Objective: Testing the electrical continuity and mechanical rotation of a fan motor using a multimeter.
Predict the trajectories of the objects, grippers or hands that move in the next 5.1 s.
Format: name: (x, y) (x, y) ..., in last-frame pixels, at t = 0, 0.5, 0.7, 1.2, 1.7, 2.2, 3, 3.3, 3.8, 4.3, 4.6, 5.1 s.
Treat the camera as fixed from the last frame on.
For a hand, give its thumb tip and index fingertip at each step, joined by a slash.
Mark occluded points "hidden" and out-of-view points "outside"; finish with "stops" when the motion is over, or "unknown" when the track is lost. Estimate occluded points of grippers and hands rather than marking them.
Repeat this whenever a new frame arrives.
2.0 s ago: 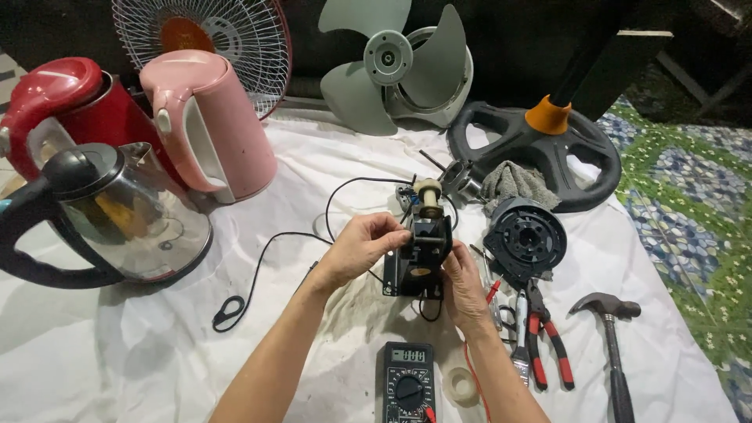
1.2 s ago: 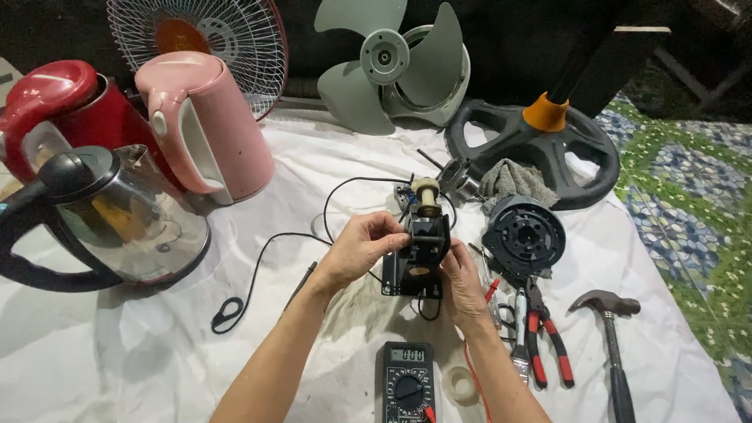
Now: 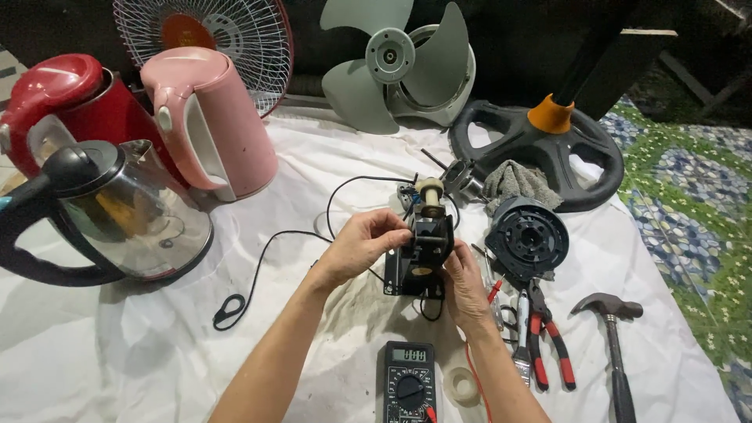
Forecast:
right hand: (443, 251)/(438, 243) (443, 250)/(438, 243) (442, 251)/(437, 244) (442, 252)/(439, 243) (440, 252)/(436, 243) (442, 251)/(438, 246) (445, 250)/(449, 228) (446, 251)/(450, 229) (445, 252)/(445, 231) (445, 251)/(441, 232) stops

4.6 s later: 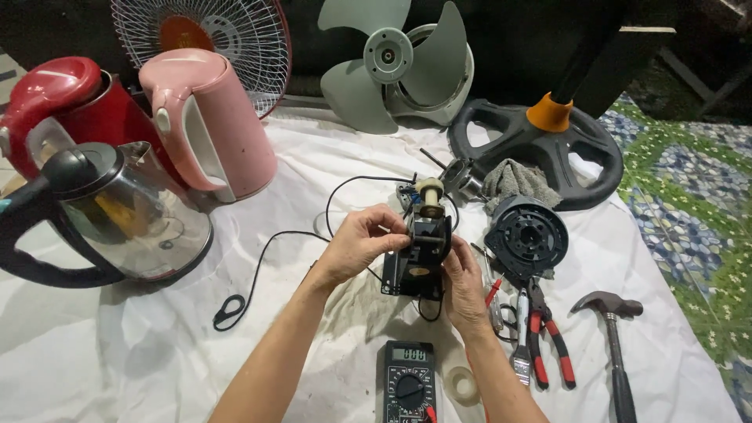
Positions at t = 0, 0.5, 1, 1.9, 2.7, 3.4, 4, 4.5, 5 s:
left hand: (412, 242)/(408, 231) (406, 240)/(404, 233) (411, 242)/(408, 232) (411, 242)/(407, 234) (411, 243)/(406, 236) (407, 261)/(405, 233) (411, 251)/(410, 235) (406, 242)/(406, 250) (411, 260)/(406, 233)

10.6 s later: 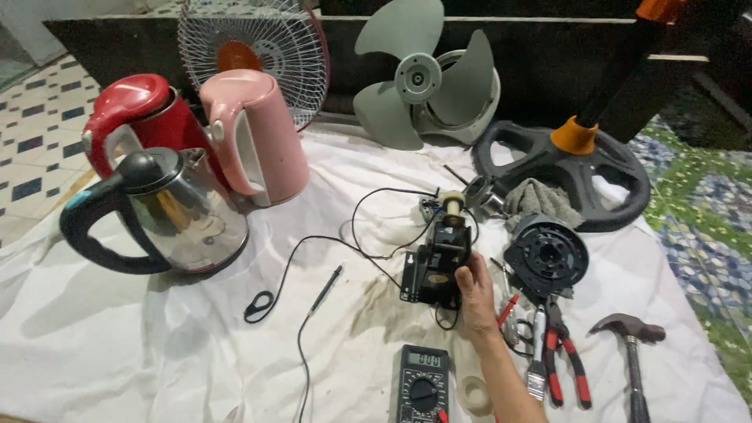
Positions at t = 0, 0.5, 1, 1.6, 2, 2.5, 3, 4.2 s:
left hand: outside (416, 260)/(422, 241) (414, 256)/(418, 247) (398, 259)/(400, 233) (398, 265)/(410, 233) (419, 266)/(419, 242) (416, 255)/(417, 254) (416, 271)/(419, 248)
right hand: (459, 267)/(457, 247) (456, 269)/(455, 248) (454, 269)/(452, 250) (453, 272)/(451, 254) (455, 271)/(452, 253) (452, 275)/(449, 256) (454, 273)/(450, 254) (456, 273)/(461, 263)

